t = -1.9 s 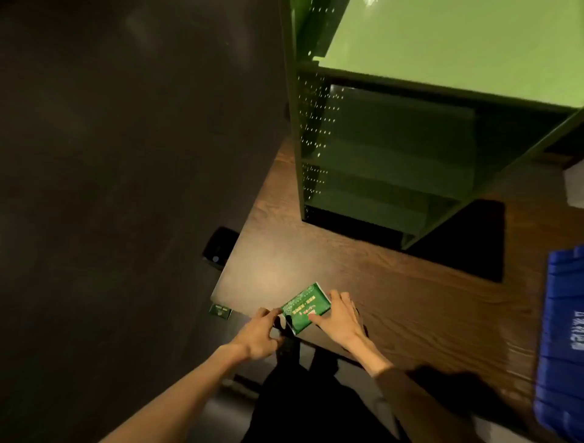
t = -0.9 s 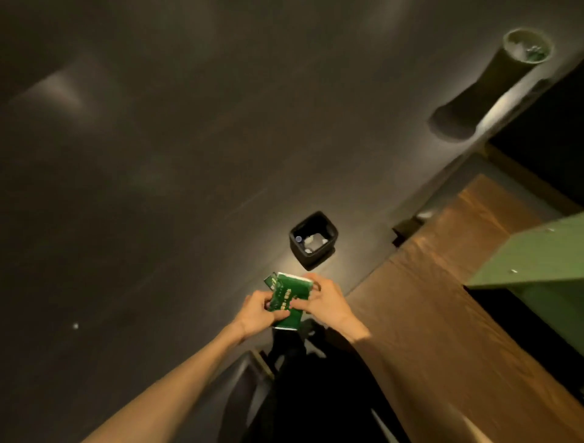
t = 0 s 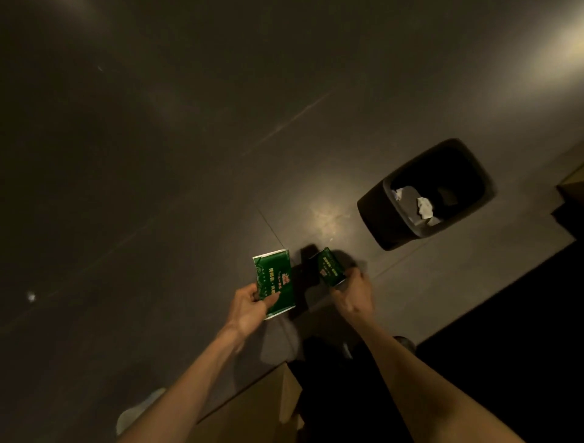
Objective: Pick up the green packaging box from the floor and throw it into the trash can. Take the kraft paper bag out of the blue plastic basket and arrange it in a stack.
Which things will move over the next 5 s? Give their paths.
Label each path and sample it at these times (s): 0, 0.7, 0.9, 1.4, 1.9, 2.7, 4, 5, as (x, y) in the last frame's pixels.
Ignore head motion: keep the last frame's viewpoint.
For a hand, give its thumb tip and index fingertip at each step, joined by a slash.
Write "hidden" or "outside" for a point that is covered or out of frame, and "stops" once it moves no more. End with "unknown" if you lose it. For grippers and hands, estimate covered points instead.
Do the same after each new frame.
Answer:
green packet: (275, 283) (294, 276) (289, 274) (303, 232) (418, 199) hidden hidden hidden
green packet: (329, 267) (325, 265) (324, 263) (334, 229) (450, 210) (541, 394) hidden hidden
left hand: (276, 298)/(277, 290) (292, 285)/(293, 282) (291, 284)/(291, 280) (312, 247)/(315, 239) (355, 230)/(360, 221) outside unknown
right hand: (329, 293)/(345, 276) (327, 271)/(341, 258) (325, 266)/(328, 267) (332, 240)/(334, 228) (438, 215)/(441, 210) outside unknown

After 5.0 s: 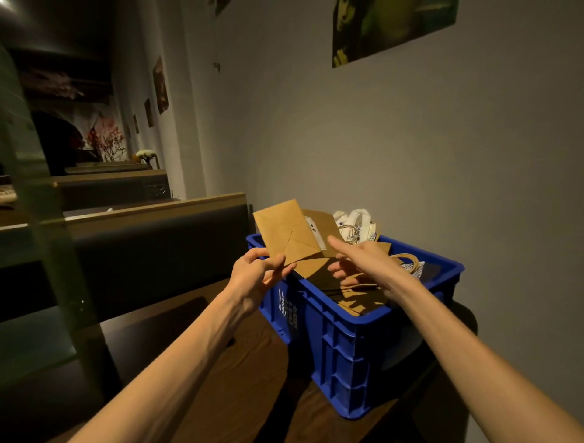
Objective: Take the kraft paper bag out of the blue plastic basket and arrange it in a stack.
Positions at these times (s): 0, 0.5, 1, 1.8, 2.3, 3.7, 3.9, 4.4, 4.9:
kraft paper bag stack: (288, 232) (275, 247) (293, 266) (271, 252) (208, 216) (46, 368) (71, 374) (143, 355) (181, 329)
kraft paper bags with handles: (342, 279) (342, 279) (342, 279) (342, 245) (317, 185) (162, 389) (187, 361) hidden hidden
left hand: (283, 262)/(279, 252) (295, 285)/(288, 258) (266, 251)/(269, 242) (245, 256)/(247, 244) (200, 235)/(212, 204) (104, 304)/(137, 314) (100, 317)/(120, 319) (122, 320)/(121, 302) (176, 349)/(168, 333)
right hand: (329, 242)/(335, 260) (297, 233)/(308, 238) (322, 245)/(322, 235) (368, 227)/(375, 218) (361, 166)/(379, 157) (221, 305)/(227, 310) (249, 294)/(242, 289) (212, 303)/(216, 285) (222, 337)/(242, 315)

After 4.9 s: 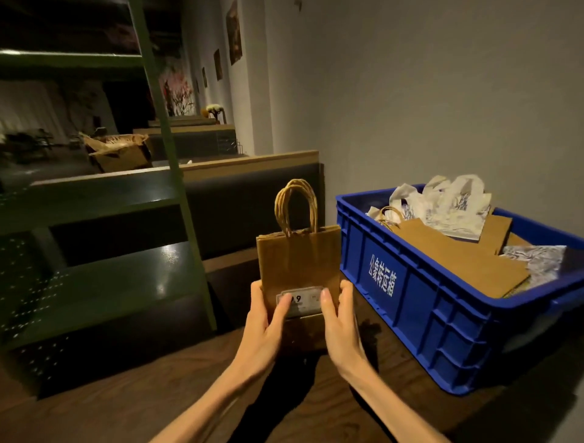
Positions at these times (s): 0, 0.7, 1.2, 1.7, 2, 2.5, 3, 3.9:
kraft paper bag stack: (300, 283) (322, 228) (349, 219) (357, 232) (343, 228) (352, 191) (318, 282) (302, 249)
kraft paper bags with handles: (456, 257) (456, 257) (450, 256) (453, 234) (477, 171) (418, 142) (358, 205) (328, 239)
left hand: (289, 300)/(281, 284) (320, 244)/(311, 219) (345, 230)/(340, 206) (354, 237)/(350, 217) (344, 229)/(332, 202) (362, 158)/(384, 172) (296, 189)/(328, 199) (286, 247)/(241, 202)
right hand: (327, 295)/(342, 276) (350, 230)/(347, 232) (441, 268)/(465, 251) (458, 215)/(463, 217) (496, 159)/(502, 152) (398, 192)/(393, 171) (333, 222)/(330, 210) (325, 254)/(334, 236)

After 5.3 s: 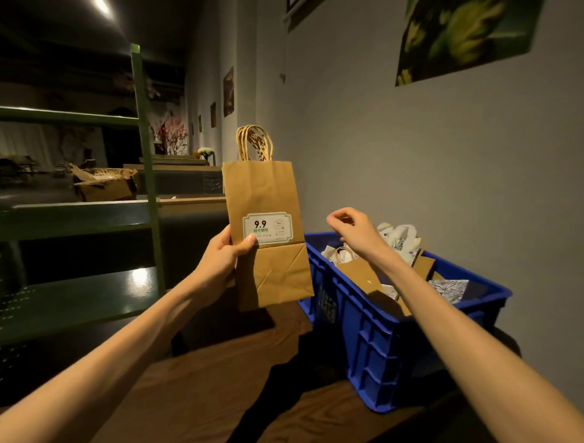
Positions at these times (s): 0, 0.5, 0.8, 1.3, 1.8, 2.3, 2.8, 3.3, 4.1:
kraft paper bag stack: (266, 234) (292, 257) (287, 262) (280, 256) (244, 292) (183, 393) (171, 379) (180, 355) (177, 341)
kraft paper bags with handles: (370, 285) (367, 280) (365, 262) (373, 192) (297, 240) (258, 307) (237, 346) (268, 314) (278, 323)
left hand: (254, 236)/(257, 222) (280, 258)/(283, 247) (275, 260)/(278, 249) (270, 251)/(269, 239) (234, 226)/(260, 234) (204, 312)/(204, 341) (202, 318)/(205, 331) (189, 323)/(191, 338) (181, 329)/(185, 333)
right hand: (328, 218)/(326, 219) (374, 295)/(374, 294) (376, 272)/(374, 269) (388, 196)/(394, 189) (313, 223)/(309, 220) (280, 292)/(274, 289) (264, 314)/(260, 316) (290, 304)/(284, 300) (295, 304)/(293, 296)

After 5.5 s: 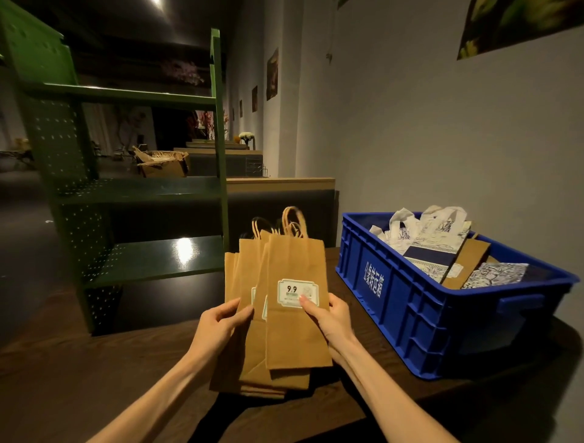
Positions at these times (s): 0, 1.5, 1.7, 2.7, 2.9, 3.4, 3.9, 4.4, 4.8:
kraft paper bag stack: (260, 315) (282, 295) (284, 288) (282, 309) (281, 311) (185, 340) (85, 384) outside outside
left hand: (251, 303)/(253, 300) (272, 307)/(267, 276) (275, 299)/(265, 270) (266, 335)/(262, 313) (265, 337)/(261, 314) (184, 357)/(180, 320) (100, 400)/(91, 368) outside outside
right hand: (298, 300)/(305, 297) (291, 309)/(308, 294) (289, 298)/(315, 282) (290, 322)/(309, 313) (291, 325)/(300, 323) (228, 311)/(227, 310) (143, 364)/(172, 340) (45, 435)/outside outside

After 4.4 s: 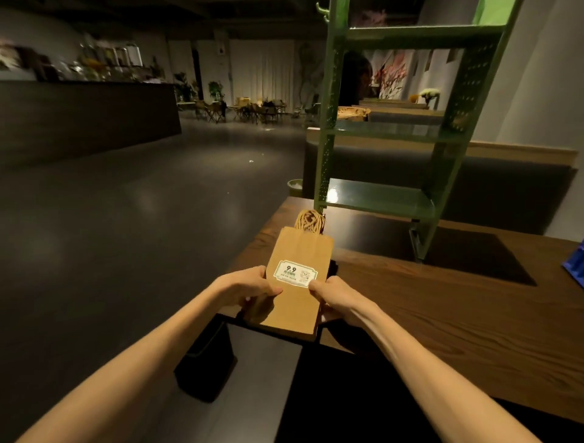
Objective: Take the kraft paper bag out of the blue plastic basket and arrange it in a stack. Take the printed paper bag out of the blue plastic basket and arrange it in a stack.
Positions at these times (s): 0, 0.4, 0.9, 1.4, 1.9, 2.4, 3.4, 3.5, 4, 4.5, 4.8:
kraft paper bag stack: (295, 278) (283, 283) (276, 285) (281, 276) (308, 263) (308, 263) hidden hidden hidden hidden hidden
left hand: (283, 289)/(282, 286) (271, 294)/(261, 290) (263, 296)/(251, 286) (272, 285)/(258, 277) (343, 237)/(336, 224) (522, 207)/(518, 191) outside outside outside outside outside
right hand: (310, 287)/(311, 300) (299, 288)/(305, 299) (290, 285)/(299, 296) (290, 277)/(307, 280) (350, 238)/(358, 237) (561, 210)/(569, 200) outside outside outside outside outside

